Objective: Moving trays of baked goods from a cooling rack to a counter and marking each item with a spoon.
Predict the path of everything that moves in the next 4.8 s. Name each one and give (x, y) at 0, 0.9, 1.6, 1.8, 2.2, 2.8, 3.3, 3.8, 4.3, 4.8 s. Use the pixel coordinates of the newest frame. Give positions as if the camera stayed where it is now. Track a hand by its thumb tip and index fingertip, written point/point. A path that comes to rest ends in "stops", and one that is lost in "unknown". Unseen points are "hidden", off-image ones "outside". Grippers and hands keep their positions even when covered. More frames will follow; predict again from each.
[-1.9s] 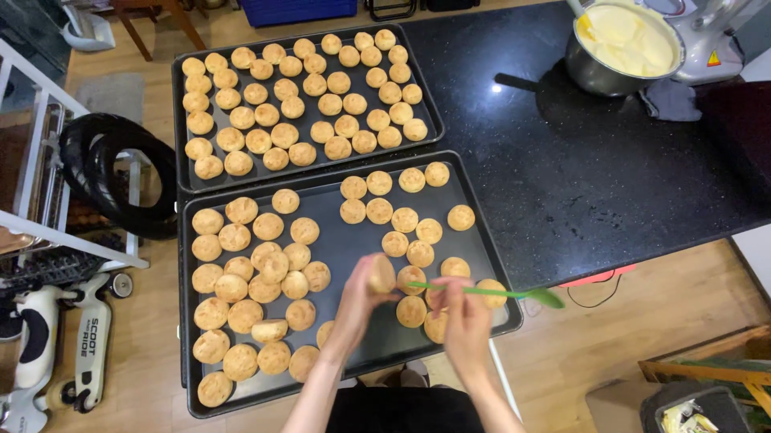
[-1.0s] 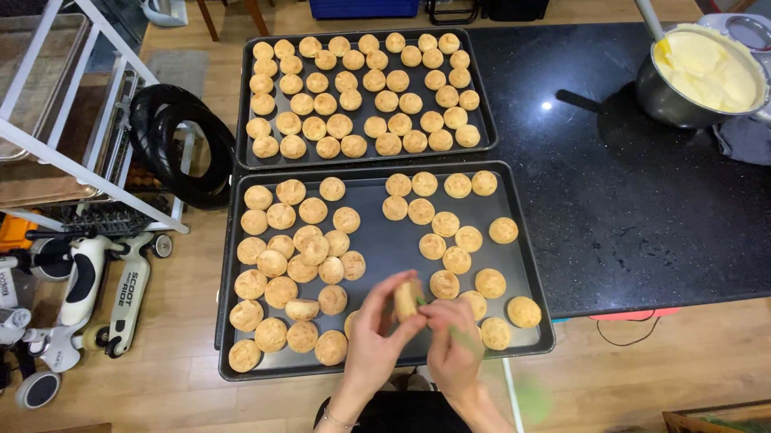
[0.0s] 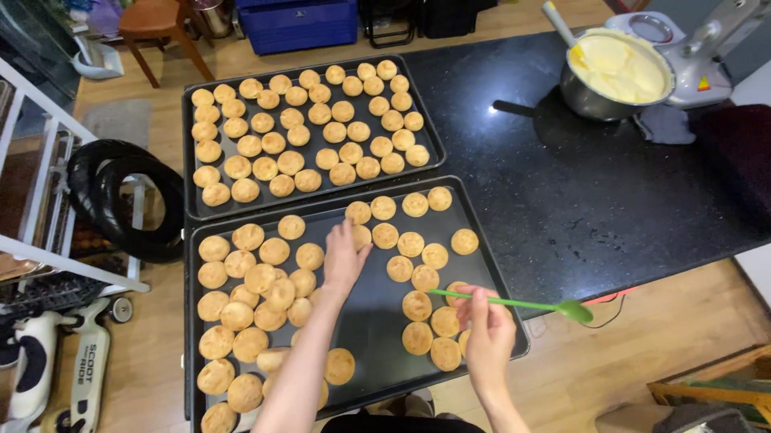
green long-handled spoon: (512, 303) (455, 301) (472, 298) (513, 294) (511, 300) (451, 325) (450, 308) (539, 310) (501, 325) (449, 324)
round golden pastry puff: (359, 237) (361, 321) (277, 327) (280, 338) stops
round golden pastry puff: (417, 338) (417, 338) (417, 338) (417, 338) (408, 338) (382, 327) (373, 337) (259, 321) stops
round golden pastry puff: (417, 306) (417, 306) (417, 306) (417, 306) (417, 306) (417, 306) (417, 306) (417, 306) (410, 321) (377, 342)
left hand: (372, 244)/(353, 221) (369, 324)/(372, 300) (305, 329)/(264, 309) (343, 323)/(325, 305) (413, 339)/(404, 314) (361, 304)/(394, 314) (382, 351)/(367, 318) (331, 320)/(305, 307) (399, 303)/(421, 303) (357, 323)/(385, 331)
right hand: (480, 291)/(455, 311) (407, 307)/(384, 316) (445, 297)/(426, 315) (484, 286)/(467, 306) (480, 295)/(456, 312) (397, 328)/(382, 332) (406, 318)/(393, 338) (509, 299)/(490, 297) (466, 317)/(449, 340) (409, 329)/(393, 347)

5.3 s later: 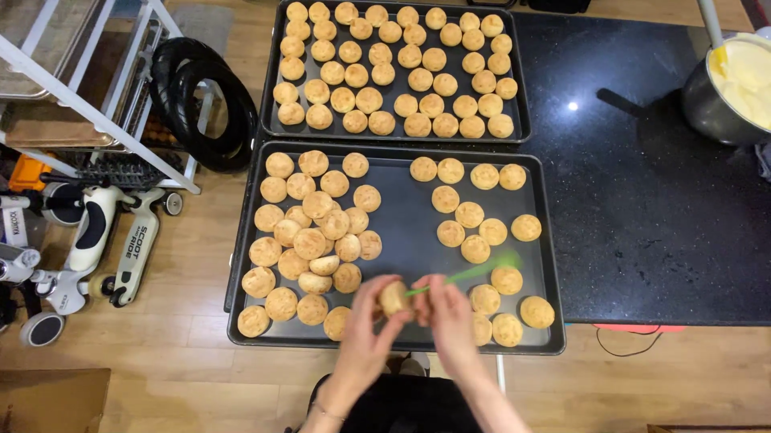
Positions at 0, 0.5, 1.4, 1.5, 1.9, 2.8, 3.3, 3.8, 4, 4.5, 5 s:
green long-handled spoon: (464, 275) (594, 301) (493, 300) (500, 295) (442, 326) (558, 255) (571, 222) (529, 230) (513, 267) (576, 259) (588, 255)
round golden pastry puff: (394, 298) (284, 274) stops
round golden pastry puff: (451, 233) (451, 233) (426, 279) (422, 281) (380, 269) (280, 195) stops
round golden pastry puff: (423, 168) (423, 168) (423, 168) (423, 168) (423, 168) (423, 168) (433, 206) (441, 244) (425, 239) (365, 201) (326, 176)
round golden pastry puff: (446, 198) (446, 198) (446, 198) (446, 198) (446, 198) (446, 198) (446, 198) (446, 198) (446, 198) (446, 198) (463, 215)
left hand: (407, 314)/(399, 282) (369, 248)/(360, 237) (410, 254)/(436, 272) (408, 253)/(433, 271) (391, 282)/(382, 253) (394, 178)/(385, 164) (417, 185)/(449, 194) (430, 216)/(456, 231) (433, 238)/(431, 223) (362, 180)/(343, 162) (459, 197)/(475, 206)
right hand: (433, 279)/(415, 293) (565, 283)/(538, 286) (445, 284)/(431, 283) (449, 278)/(428, 285) (411, 287)/(400, 281) (531, 238)/(505, 240) (538, 211)/(508, 216) (489, 228)/(460, 238) (474, 243)/(451, 243) (552, 245)/(523, 247) (554, 239)/(525, 240)

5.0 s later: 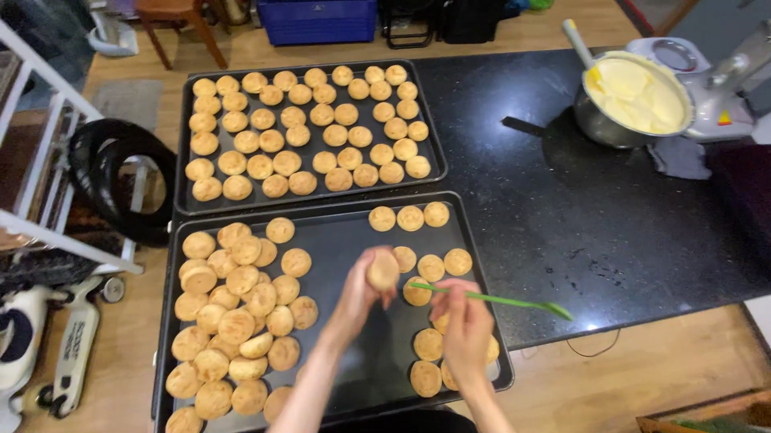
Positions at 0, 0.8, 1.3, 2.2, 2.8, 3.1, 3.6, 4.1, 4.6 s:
green long-handled spoon: (492, 298) (404, 340) (430, 300) (471, 320) (448, 324) (468, 291) (516, 288) (481, 287) (447, 330)
round golden pastry puff: (382, 271) (326, 316) (301, 295) (270, 268) stops
round golden pastry puff: (405, 259) (405, 259) (405, 259) (382, 301) (366, 308) (386, 300) (261, 301) stops
round golden pastry puff: (382, 219) (382, 219) (382, 219) (382, 219) (382, 219) (382, 219) (382, 219) (371, 274) (372, 313)
left hand: (373, 255)/(392, 258) (321, 313)/(327, 311) (305, 284)/(287, 266) (363, 277)/(396, 288) (344, 286)/(383, 294) (394, 299)/(393, 279) (379, 228)/(374, 210) (361, 258)/(379, 263) (353, 288)/(390, 298)
right hand: (458, 288)/(435, 292) (361, 322)/(348, 329) (403, 296)/(383, 303) (431, 308)/(410, 312) (407, 317)/(385, 310) (429, 290)/(411, 305) (488, 276)/(466, 278) (449, 277)/(425, 281) (393, 318)/(379, 320)

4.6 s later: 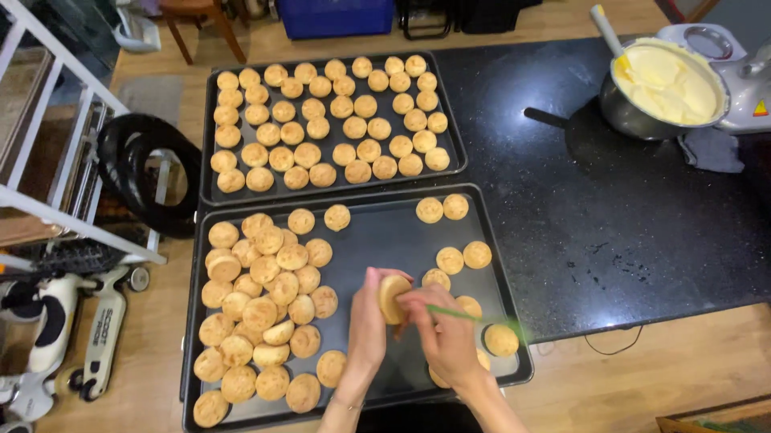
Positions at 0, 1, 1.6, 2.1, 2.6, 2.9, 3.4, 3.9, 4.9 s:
green long-handled spoon: (470, 316) (542, 281) (521, 279) (491, 291) (475, 297) (552, 306) (504, 311) (483, 308) (564, 286)
round golden pastry puff: (394, 298) (354, 239) stops
round golden pastry puff: (429, 210) (429, 210) (427, 260) (411, 297) (392, 300) (337, 265) stops
round golden pastry puff: (436, 281) (436, 281) (436, 281) (436, 281) (436, 281) (436, 281) (414, 294) (400, 308) (358, 285)
round golden pastry puff: (449, 260) (449, 260) (449, 260) (449, 260) (449, 260) (449, 260) (449, 260) (449, 260) (435, 280)
left hand: (376, 273)/(412, 285) (393, 232)/(386, 213) (412, 232)/(443, 252) (405, 278)/(422, 280) (405, 310)/(398, 280) (394, 277)/(382, 257) (399, 269)/(431, 286) (388, 281)/(412, 295) (462, 273)/(456, 242)
right hand: (416, 303)/(401, 305) (517, 270)/(491, 271) (486, 265)/(462, 268) (455, 289)/(431, 291) (462, 291)/(442, 298) (528, 293)/(504, 294) (470, 300)/(449, 309) (444, 302)/(421, 304) (538, 277)/(516, 277)

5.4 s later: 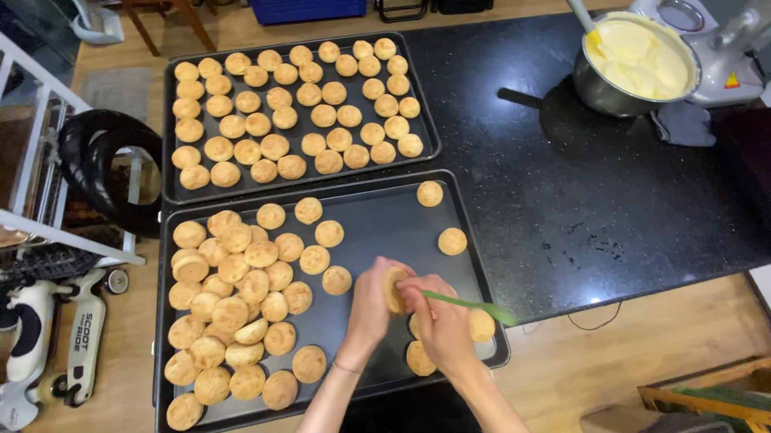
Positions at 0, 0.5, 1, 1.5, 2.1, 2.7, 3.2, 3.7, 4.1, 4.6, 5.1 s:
green long-handled spoon: (464, 304) (467, 345) (533, 269) (567, 253) (450, 298) (475, 272) (570, 285) (492, 293) (416, 342) (488, 369) (562, 382)
round golden pastry puff: (395, 290) (405, 279) (365, 208) (351, 203) stops
round golden pastry puff: (430, 194) (430, 194) (430, 194) (435, 185) (388, 284) (414, 300) (353, 237) stops
round golden pastry puff: (452, 242) (452, 242) (452, 242) (452, 242) (452, 242) (452, 242) (452, 242) (401, 280) (335, 346) (323, 322) (318, 317)
left hand: (382, 257)/(415, 284) (416, 289)/(411, 260) (382, 221)/(362, 198) (443, 196)/(432, 173) (376, 262)/(405, 280) (418, 301)/(420, 278) (420, 241)/(414, 219) (385, 257)/(418, 270) (322, 325)/(350, 325) (338, 339)/(323, 306) (427, 318)/(427, 309)
right hand: (418, 289)/(404, 291) (433, 298)/(420, 286) (512, 258)/(488, 258) (538, 241)/(511, 249) (400, 290)/(390, 289) (452, 280)/(435, 293) (538, 270)/(513, 286) (454, 283)/(429, 293) (385, 335)/(361, 337) (467, 356)/(450, 359) (528, 368)/(498, 362)

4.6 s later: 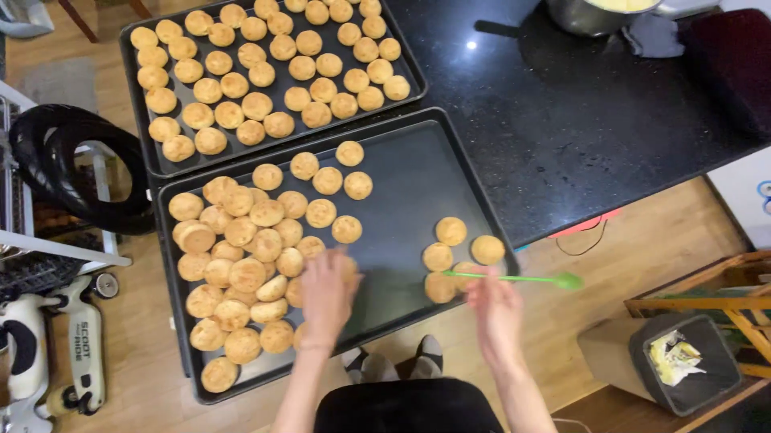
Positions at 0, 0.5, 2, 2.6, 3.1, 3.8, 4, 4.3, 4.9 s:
green long-handled spoon: (512, 278) (584, 272) (573, 270) (517, 299) (519, 269) (557, 274) (582, 272) (576, 264) (545, 265)
round golden pastry puff: (437, 256) (444, 250) (366, 288) stops
round golden pastry puff: (440, 286) (440, 286) (440, 286) (437, 276) (455, 292) (392, 250) (387, 257) stops
round golden pastry puff: (451, 231) (451, 231) (451, 231) (451, 231) (451, 231) (451, 231) (451, 231) (461, 236) (468, 278)
left hand: (363, 280)/(344, 250) (446, 247)/(443, 239) (437, 291)/(421, 267) (413, 255)/(453, 272) (449, 265)/(465, 276) (409, 264)/(396, 238) (441, 246)/(448, 221) (460, 224)/(468, 223) (457, 251)/(483, 260)
right hand: (491, 271)/(475, 277) (552, 265)/(523, 267) (547, 262)/(524, 266) (482, 288)/(461, 294) (483, 273)/(459, 283) (537, 266)/(514, 269) (560, 261)/(535, 264) (547, 253)/(523, 255) (508, 263)/(480, 268)

